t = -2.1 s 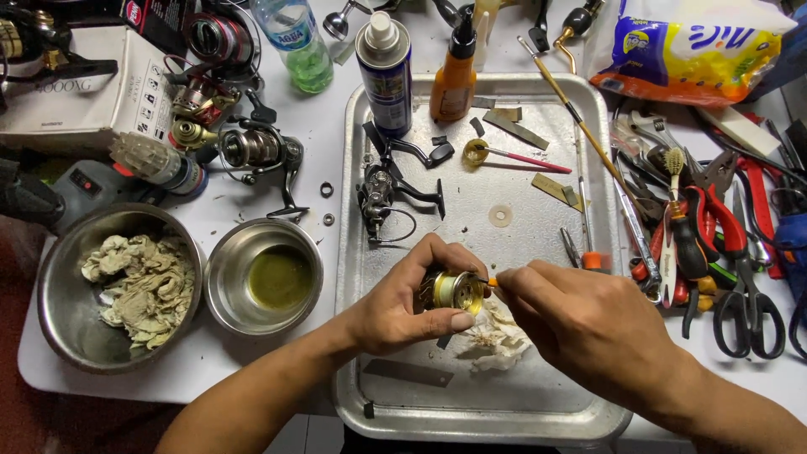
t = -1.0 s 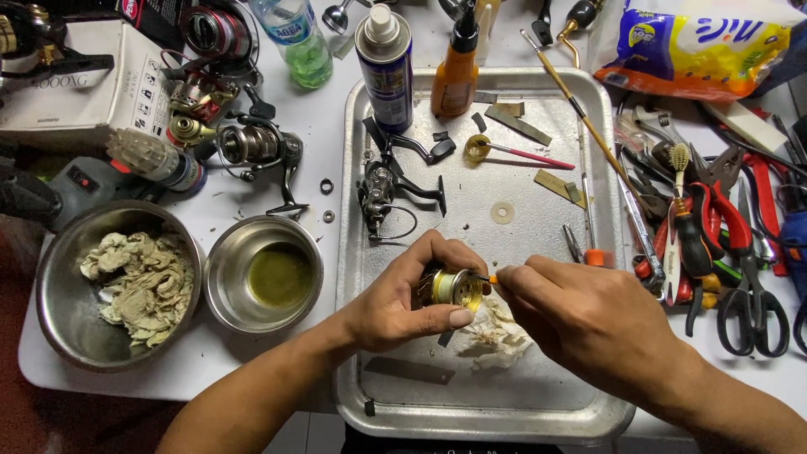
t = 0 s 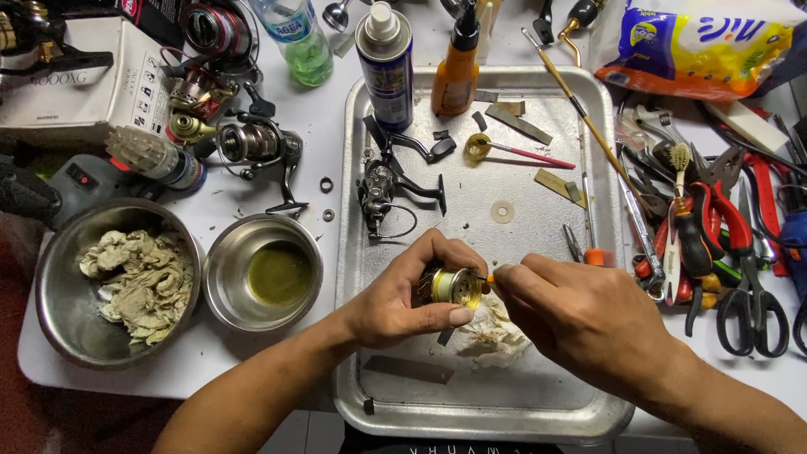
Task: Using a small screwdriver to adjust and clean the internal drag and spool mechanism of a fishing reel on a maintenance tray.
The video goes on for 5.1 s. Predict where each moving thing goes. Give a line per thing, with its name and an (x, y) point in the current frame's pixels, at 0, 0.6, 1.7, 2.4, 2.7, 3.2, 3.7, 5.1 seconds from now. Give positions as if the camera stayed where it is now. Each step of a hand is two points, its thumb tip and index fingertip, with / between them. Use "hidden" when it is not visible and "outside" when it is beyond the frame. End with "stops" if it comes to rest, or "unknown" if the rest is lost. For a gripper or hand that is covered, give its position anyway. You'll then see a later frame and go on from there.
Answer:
left hand: (465, 313)/(465, 271) (462, 315)/(461, 270) (451, 287)/(477, 260) (471, 313)/(458, 260) (476, 313)/(456, 257) (476, 310)/(454, 257) (476, 313)/(455, 260) (479, 319)/(468, 266)

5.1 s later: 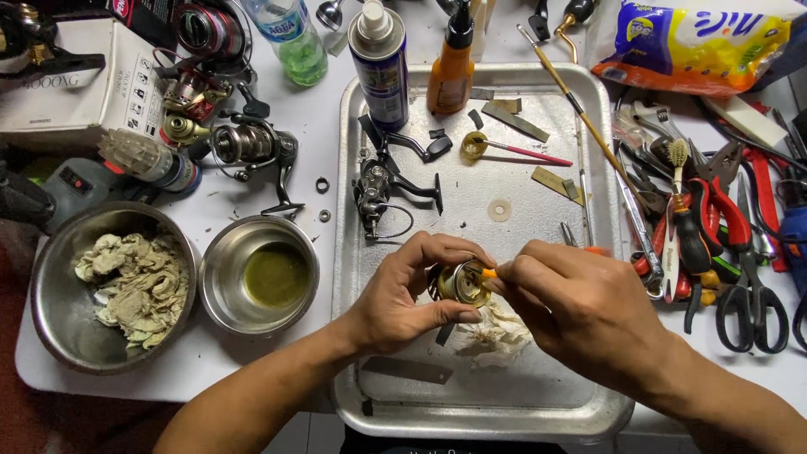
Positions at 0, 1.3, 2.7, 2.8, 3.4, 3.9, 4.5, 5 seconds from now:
gold fishing reel spool: (463, 282) (463, 286) (464, 294) (466, 296) (464, 295) (466, 296) (464, 298) (466, 303)
yellow and white screwdriver: (489, 274) (493, 276) (498, 311) stops
left hand: (476, 318)/(464, 265) (472, 321)/(464, 269) (463, 327)/(479, 272) (464, 329)/(479, 276) (464, 328)/(478, 276) (463, 326)/(480, 276) (463, 327)/(480, 277) (466, 336)/(480, 290)
right hand: (497, 282)/(516, 285) (498, 287)/(514, 282) (508, 316)/(520, 311) (508, 315)/(526, 312) (503, 314)/(523, 311) (500, 313)/(531, 315) (502, 314)/(522, 311) (503, 313)/(532, 312)

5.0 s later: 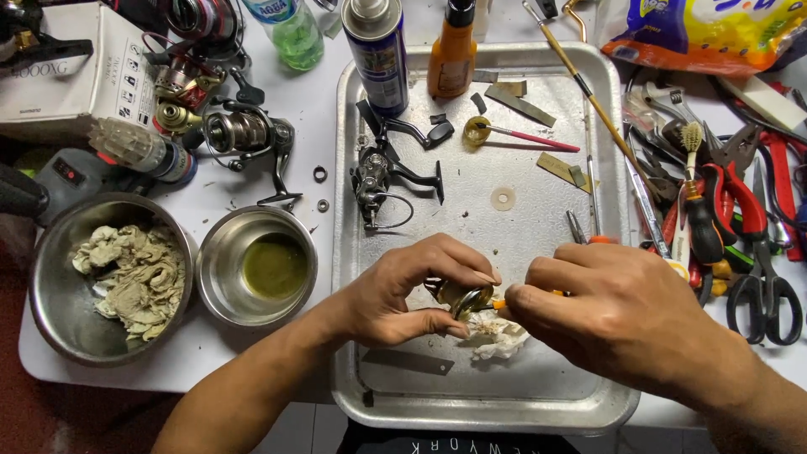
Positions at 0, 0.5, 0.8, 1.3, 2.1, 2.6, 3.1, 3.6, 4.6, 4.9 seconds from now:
gold fishing reel spool: (465, 296) (463, 295) (461, 293) (459, 291) (463, 303) (459, 295) (449, 276) (441, 271) (459, 272) (459, 273)
yellow and white screwdriver: (498, 304) (498, 299) (492, 301) (502, 291) hidden hidden (507, 277) (506, 263) hidden hidden
left hand: (466, 330)/(480, 283) (466, 326)/(477, 282) (467, 328)/(476, 278) (466, 325)/(473, 281) (468, 326)/(488, 294) (472, 311)/(487, 283) (463, 310)/(444, 268) (466, 315)/(430, 238) (481, 313)/(468, 249) (485, 311)/(464, 250)
right hand: (504, 307)/(535, 305) (502, 304)/(530, 300) (500, 303)/(526, 303) (507, 296)/(524, 291) (508, 306)/(525, 302) (502, 295)/(524, 292) (510, 290)/(507, 275) (510, 276)/(504, 262) (498, 271)/(504, 267) (494, 275)/(505, 273)

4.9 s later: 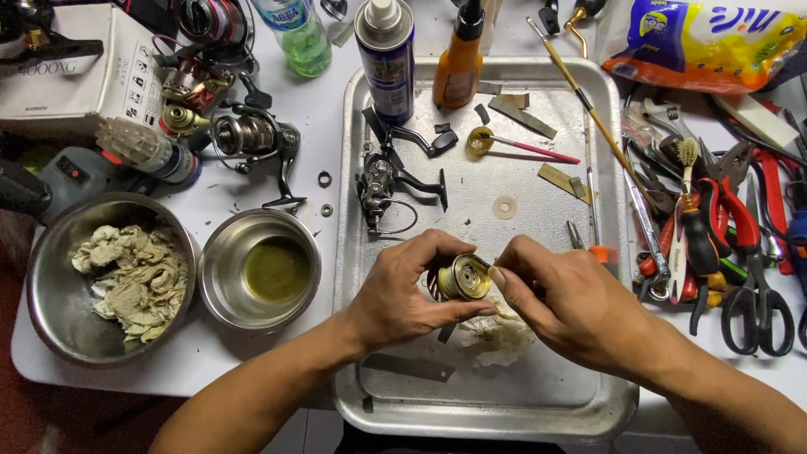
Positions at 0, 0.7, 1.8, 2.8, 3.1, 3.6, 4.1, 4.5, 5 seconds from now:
gold fishing reel spool: (463, 277) (464, 280) (457, 259) (449, 267) (453, 266) (445, 263) (450, 268) (448, 277) (447, 291)
yellow and white screwdriver: hidden hidden (517, 241) (607, 200) (602, 224) (579, 281) (580, 300) (575, 305) (582, 323)
left hand: (488, 315)/(468, 255) (489, 316)/(476, 256) (474, 286)/(479, 244) (467, 291)/(466, 261) (443, 255)/(484, 254) (455, 289)/(463, 257) (449, 280)/(474, 273) (440, 280)/(472, 289) (436, 288)/(473, 304)
right hand: (496, 280)/(507, 278) (492, 278)/(503, 279) (525, 253)/(518, 247) (544, 237)/(517, 241) (511, 256)/(507, 240) (486, 260)/(483, 254) (488, 271)/(484, 257) (481, 280)/(477, 264) (485, 296)/(475, 277)

